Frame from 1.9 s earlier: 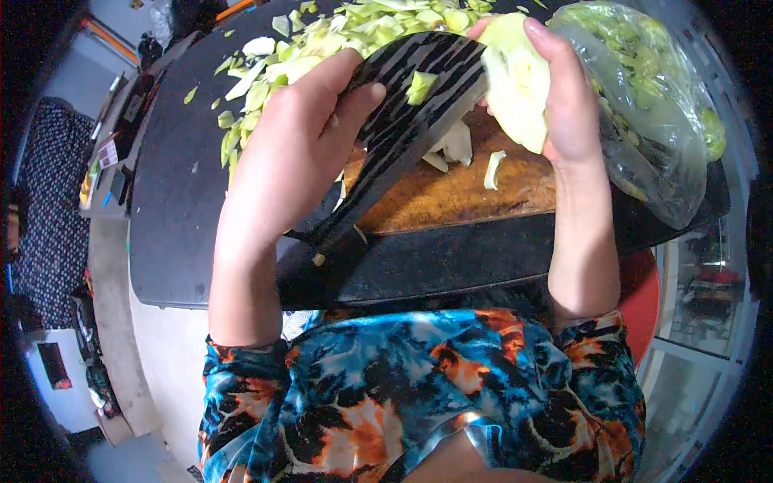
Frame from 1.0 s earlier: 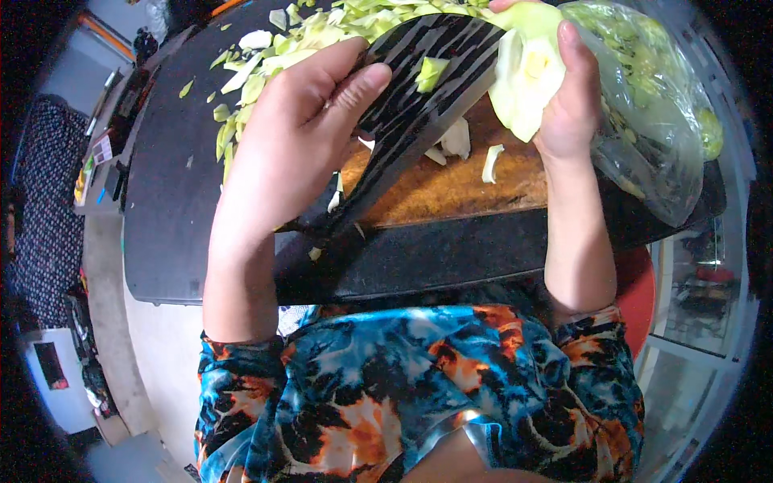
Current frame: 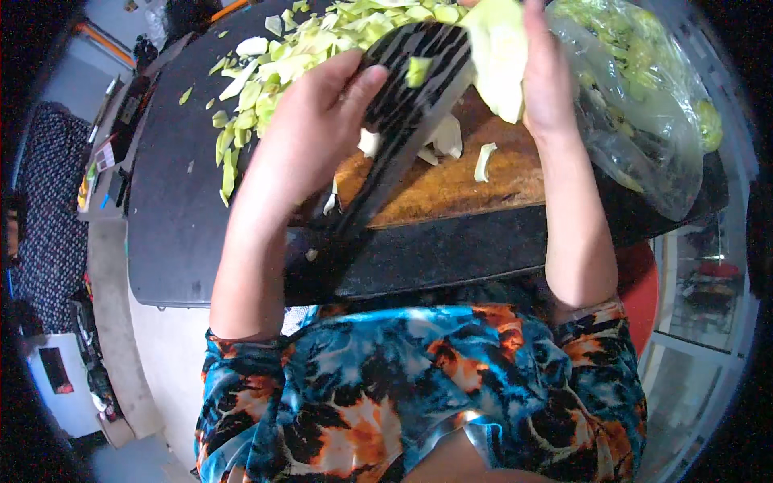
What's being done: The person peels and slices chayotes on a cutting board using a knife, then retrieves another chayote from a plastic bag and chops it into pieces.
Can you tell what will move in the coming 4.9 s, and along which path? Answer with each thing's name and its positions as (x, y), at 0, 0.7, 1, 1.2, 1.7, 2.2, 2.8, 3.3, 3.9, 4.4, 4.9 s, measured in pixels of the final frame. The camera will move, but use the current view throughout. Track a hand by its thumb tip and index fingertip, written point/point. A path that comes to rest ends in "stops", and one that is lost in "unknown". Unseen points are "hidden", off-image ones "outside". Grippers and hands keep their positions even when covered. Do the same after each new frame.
striped cleaver with wooden handle: (399, 109) (297, 112) (297, 112) (297, 112) (297, 112) (297, 112) (297, 112) (305, 114) (448, 24) (474, 144) (504, 176)
peeled pale chayote: (499, 54) (439, 73) (445, 74) (450, 73) (439, 60) (457, 80) (302, 73) (204, 135) (263, 124) (343, 147) (373, 166)
pale chayote slice: hidden hidden hidden (434, 81) (423, 77) (353, 40) (420, 56) stops
left hand: (381, 78)/(364, 80) (437, 135)/(421, 63) (427, 133)/(421, 69) (427, 123)/(419, 62) (428, 100)/(389, 67) (333, 49)/(335, 45) (289, 88)/(289, 61) (168, 143)/(203, 107) (261, 131)/(268, 108) (338, 152)/(348, 126) (353, 177)/(364, 135)
right hand: outside/(470, 9) (457, 69)/(429, 27) (458, 65)/(428, 21) (457, 71)/(436, 22) (433, 68)/(423, 30) (458, 32)/(435, 42) (370, 6)/(333, 20) (255, 184)/(284, 155) (499, 80)/(487, 26) (533, 184)/(556, 156) (548, 229)/(587, 188)

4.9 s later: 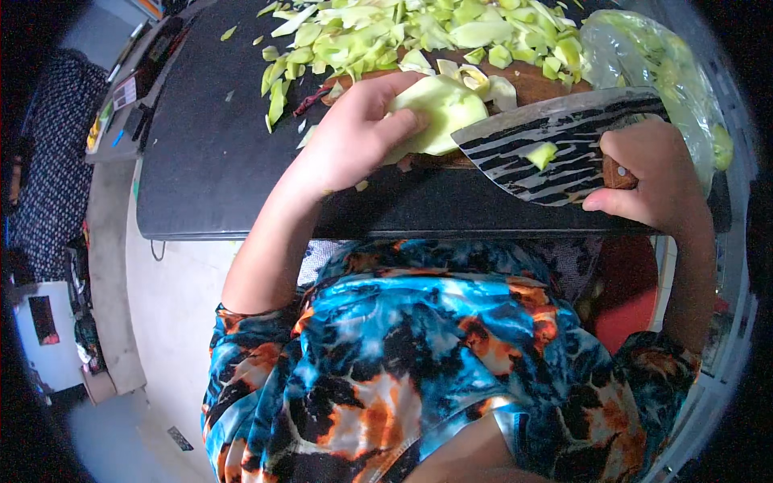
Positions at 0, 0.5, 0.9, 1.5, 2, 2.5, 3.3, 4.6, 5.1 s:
striped cleaver with wooden handle: (558, 147) (571, 158) (556, 165) (550, 156) (571, 122) (549, 119) (566, 122) (551, 178) (548, 163)
peeled pale chayote: (440, 115) (451, 124) (455, 136) (456, 138) (461, 122) (467, 127) (476, 136) (474, 125) (472, 129)
left hand: (422, 119)/(432, 86) (439, 129)/(456, 106) (444, 133)/(455, 122) (445, 139)/(455, 120) (437, 117)/(449, 88) (450, 116)/(462, 90) (460, 121)/(469, 96) (466, 115)/(465, 92) (466, 120)/(462, 96)
right hand: (590, 204)/(627, 170) (604, 214)/(635, 183) (586, 213)/(614, 184) (584, 192)/(608, 171) (623, 137)/(602, 100) (604, 138)/(564, 96) (583, 100)/(553, 80) (573, 227)/(556, 181) (567, 212)/(554, 166)

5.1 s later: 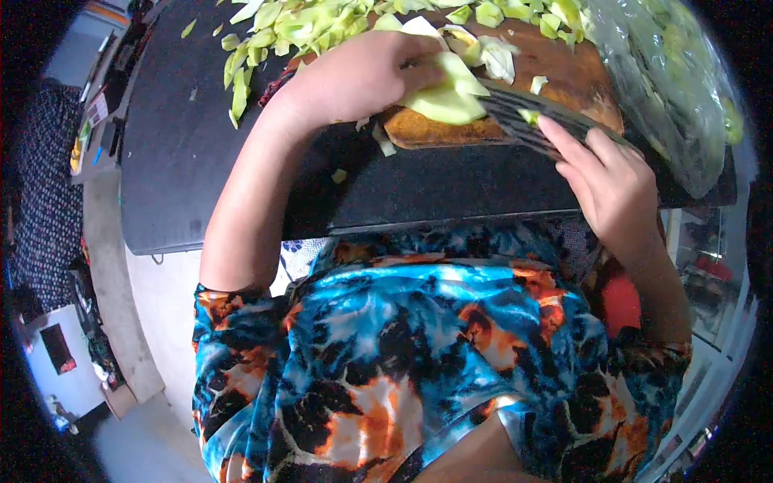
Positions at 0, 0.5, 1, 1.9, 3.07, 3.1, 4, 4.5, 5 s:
striped cleaver with wooden handle: (537, 123) (547, 150) (530, 132) (554, 32) stops
peeled pale chayote: (449, 89) (457, 93) (454, 89) (438, 39) (644, 187) (653, 204) hidden hidden hidden
left hand: (440, 81)/(436, 55) (448, 81)/(440, 60) (443, 76)/(440, 66) (424, 50)/outside (328, 2)/(331, 4) outside (299, 10)/(300, 4) (306, 3)/outside (410, 22)/(421, 13)
right hand: (563, 176)/(544, 126) (592, 200)/(565, 152) (568, 183)/(547, 133) (485, 52)/outside (658, 165)/(652, 152) (670, 186)/(667, 177) (636, 113)/(639, 113) (691, 58)/(692, 41) (660, 58)/(661, 59)

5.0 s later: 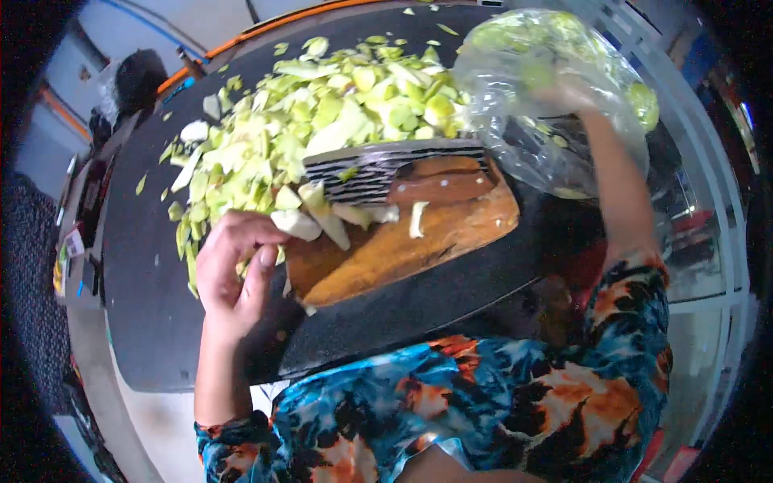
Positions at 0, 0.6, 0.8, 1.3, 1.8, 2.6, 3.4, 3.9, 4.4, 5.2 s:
striped cleaver with wooden handle: (386, 173) (386, 173) (364, 190) (368, 83) (438, 159) (291, 228) (313, 82) (312, 86) (315, 73) (150, 151)
whole green chayote: (537, 78) (383, 263) (283, 201) (258, 176) (226, 205) (298, 165) (247, 178) (256, 169) (310, 182) (282, 192)
left hand: (271, 247)/(275, 237) (352, 282)/(377, 246) (309, 249)/(243, 177) (262, 194)/(234, 154) (246, 220)/(210, 184) (316, 235)/(277, 188) (195, 181)/(233, 152) (222, 202)/(242, 163) (310, 244)/(300, 168) (214, 197)/(197, 157)
right hand: (545, 86)/(548, 85) (406, 296)/(389, 209) (397, 223)/(384, 163) (401, 100)/(407, 118) (435, 186)/(440, 166) (329, 284)/(350, 247) (310, 120)/(313, 125) (303, 162)/(321, 138) (341, 107)/(318, 115) (279, 250)/(295, 119)

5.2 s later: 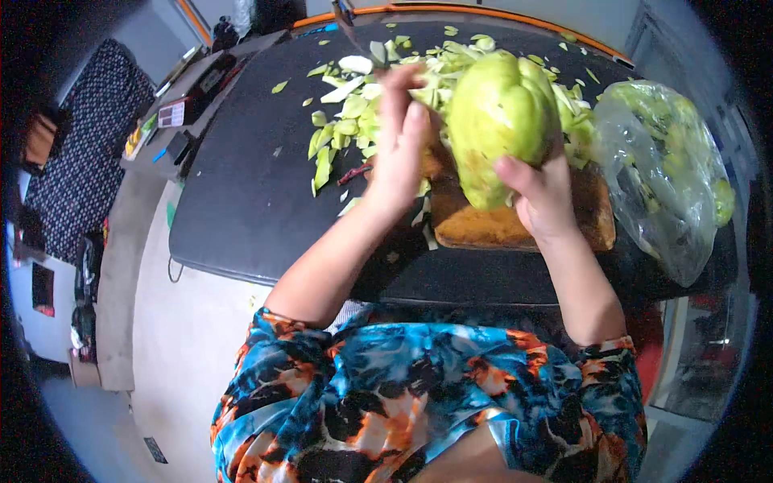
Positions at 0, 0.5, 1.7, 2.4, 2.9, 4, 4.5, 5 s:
striped cleaver with wooden handle: (360, 42) (501, 126) (477, 95) (456, 91) (506, 141) (528, 154) (427, 74) (373, 50)
whole green chayote: (502, 126) (553, 168) (542, 141) (539, 149) (547, 137) (544, 107) (572, 145) (509, 56)
left hand: (418, 105)/(412, 69) (482, 188)/(475, 135) (456, 141)/(451, 113) (442, 139)/(432, 113) (487, 187)/(484, 147) (508, 205)/(509, 157) (424, 108)/(418, 92) (377, 88)/(374, 77)
right hand: (499, 160)/(517, 84) (574, 124)/(539, 111) (579, 127)/(535, 114) (582, 141)/(527, 126) (582, 134)/(550, 118) (582, 140)/(545, 121) (621, 145)/(556, 120) (494, 53)/(509, 37)

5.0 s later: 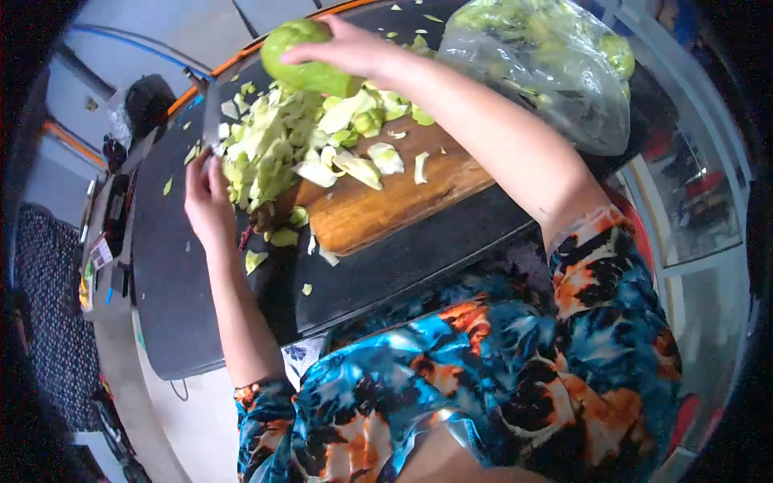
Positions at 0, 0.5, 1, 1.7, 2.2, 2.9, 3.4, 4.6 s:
striped cleaver with wooden handle: (211, 121) (265, 184) (265, 184) (265, 184) (265, 184) (256, 121) (363, 128) (246, 120)
whole green chayote: (309, 58) (339, 80) (310, 109) (296, 122) (325, 105) (369, 91) (338, 89) (365, 108)
left hand: (218, 160)/(213, 150) (475, 455)/(490, 424) outside outside (450, 466)/(491, 435) (269, 174)/(256, 179) (356, 208)/(315, 187) (255, 164)/(246, 166)
right hand: (285, 69)/(307, 37) (313, 82)/(336, 59) (286, 119)/(294, 74) (277, 126)/(295, 84) (339, 80)/(329, 92) (404, 55)/(355, 79) (385, 91)/(352, 100) (401, 65)/(335, 99)

